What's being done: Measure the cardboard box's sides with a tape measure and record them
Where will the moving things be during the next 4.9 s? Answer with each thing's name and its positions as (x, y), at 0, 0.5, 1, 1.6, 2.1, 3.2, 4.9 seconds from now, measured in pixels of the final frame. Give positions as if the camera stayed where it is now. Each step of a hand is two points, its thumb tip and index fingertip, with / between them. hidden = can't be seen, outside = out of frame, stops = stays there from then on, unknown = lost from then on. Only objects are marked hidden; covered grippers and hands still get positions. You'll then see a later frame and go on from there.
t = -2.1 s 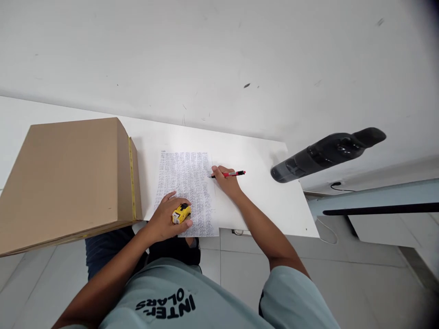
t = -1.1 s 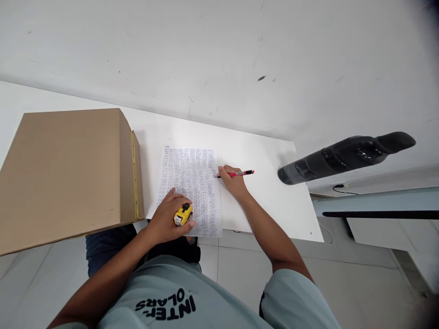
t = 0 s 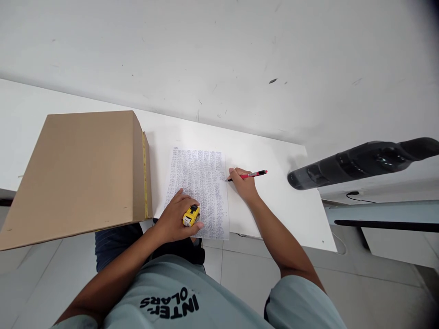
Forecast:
cardboard box with yellow tape: (86, 174) (86, 174) (86, 174) (86, 174) (81, 201) (91, 204) (91, 204)
yellow tape measure: (191, 216) (192, 217) (187, 251) outside outside (157, 296) (159, 110)
red and black pen: (247, 175) (246, 177) (213, 187) stops
left hand: (200, 224)/(199, 208) (201, 225)/(200, 209) (200, 263)/(198, 237) outside outside outside (30, 272)/outside
right hand: (229, 169)/(233, 182) (229, 168)/(232, 181) (208, 176)/(208, 175) outside/(69, 295) outside (134, 325)/(170, 272) (156, 119)/(164, 89)

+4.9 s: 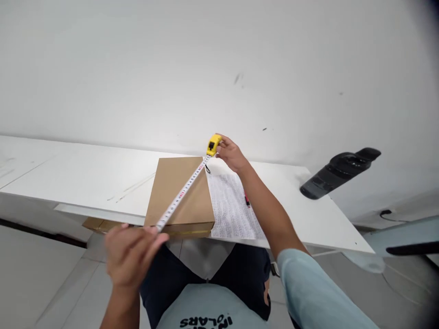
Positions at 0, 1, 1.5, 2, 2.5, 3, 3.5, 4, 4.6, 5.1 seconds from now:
cardboard box with yellow tape: (181, 195) (181, 195) (181, 195) (178, 190) (170, 196) (171, 202) (180, 191) stops
yellow tape measure: (213, 145) (214, 139) (237, 248) (226, 249) (197, 250) (212, 243) (227, 233) (232, 196) (220, 184) (221, 240)
left hand: (158, 228)/(151, 231) (171, 227)/(170, 225) (230, 263)/(232, 254) (195, 210)/(184, 195) (154, 196)/(150, 189) (144, 229)/(154, 219) (176, 263)/(175, 242) (118, 242)/(114, 244) (168, 229)/(169, 216) (205, 259)/(212, 262)
right hand: (214, 149)/(214, 136) (216, 141)/(218, 133) (241, 257)/(234, 238) (233, 255)/(225, 239) (201, 248)/(196, 241) (223, 252)/(202, 216) (226, 255)/(225, 216) (230, 206)/(237, 184) (220, 191)/(223, 174) (231, 240)/(231, 220)

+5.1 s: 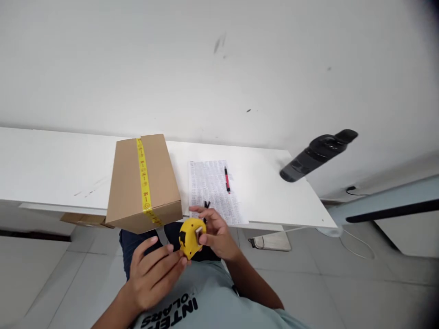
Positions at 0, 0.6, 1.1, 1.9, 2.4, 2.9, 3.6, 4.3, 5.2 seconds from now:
yellow tape measure: (192, 238) (207, 231) (207, 202) (209, 204) (209, 203) (209, 203) (209, 203) (209, 194) (209, 194)
red and black pen: (227, 179) (227, 179) (239, 169) (249, 173) (249, 171) (250, 172) (251, 171) (253, 170) (255, 169)
left hand: (175, 258)/(180, 263) (211, 239)/(207, 217) (213, 205)/(209, 196) (215, 209)/(212, 197) (214, 209)/(211, 196) (215, 208)/(210, 195) (214, 208)/(210, 195) (212, 229)/(214, 214) (204, 263)/(195, 277)
right hand: (202, 237)/(204, 215) (236, 184)/(228, 175) (237, 166)/(235, 169) (233, 171)/(238, 178) (234, 171)/(240, 178) (235, 172)/(242, 178) (237, 171)/(244, 178) (240, 170)/(245, 177) (245, 161)/(244, 169)

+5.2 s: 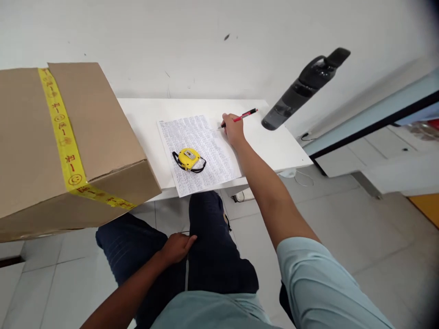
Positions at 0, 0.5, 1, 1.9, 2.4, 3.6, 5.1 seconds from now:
yellow tape measure: (188, 159) (188, 159) (188, 159) (177, 163) (203, 205) (151, 138) (52, 56)
red and black pen: (239, 118) (239, 122) (232, 121) (201, 131) stops
left hand: (196, 236)/(188, 252) (209, 244)/(197, 257) (220, 269)/(202, 278) (180, 235)/(174, 215) (213, 209)/(202, 204) outside (51, 196)/(67, 177)
right hand: (223, 114)/(224, 125) (227, 113)/(225, 124) (233, 108)/(224, 124) (176, 174)/(175, 151) (196, 233)/(194, 186) (148, 150)/(152, 109) (59, 58)/(55, 39)

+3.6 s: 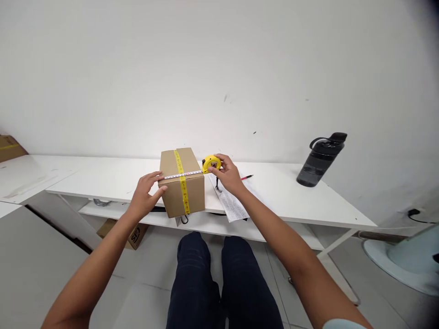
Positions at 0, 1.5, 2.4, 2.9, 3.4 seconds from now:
cardboard box with yellow tape: (182, 181) (182, 181) (182, 181) (181, 166) (172, 169)
yellow tape measure: (211, 164) (183, 143) (225, 208) (223, 232) (222, 255)
left hand: (164, 186)/(164, 177) (182, 175)/(185, 173) (212, 215)/(208, 197) (185, 162)/(177, 156) (151, 159)/(142, 155)
right hand: (210, 168)/(214, 156) (185, 143)/(185, 138) (229, 212)/(223, 194) unknown

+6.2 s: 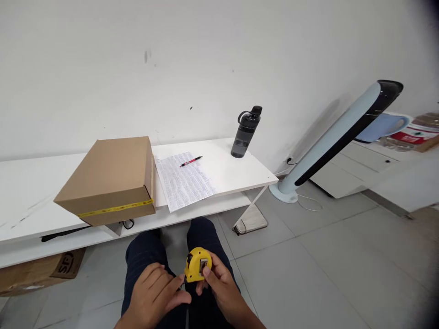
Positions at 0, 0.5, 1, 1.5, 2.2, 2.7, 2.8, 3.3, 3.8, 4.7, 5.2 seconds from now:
yellow tape measure: (198, 265) (204, 220) (179, 166) (181, 163) (186, 164) stops
red and black pen: (191, 162) (191, 162) (193, 160) (216, 160) (212, 161) (213, 160) stops
left hand: (191, 292)/(195, 276) (215, 228)/(207, 202) (182, 157)/(179, 163) (192, 164)/(180, 161) (195, 167)/(187, 159) (195, 166)/(188, 158) (195, 166)/(189, 157) (194, 166)/(191, 160) stops
right hand: (205, 267)/(196, 253) (217, 202)/(204, 200) (203, 158)/(199, 156) (207, 153)/(204, 163) (200, 161)/(203, 167) (202, 160)/(204, 167) (202, 161)/(204, 167) (203, 160)/(207, 166) stops

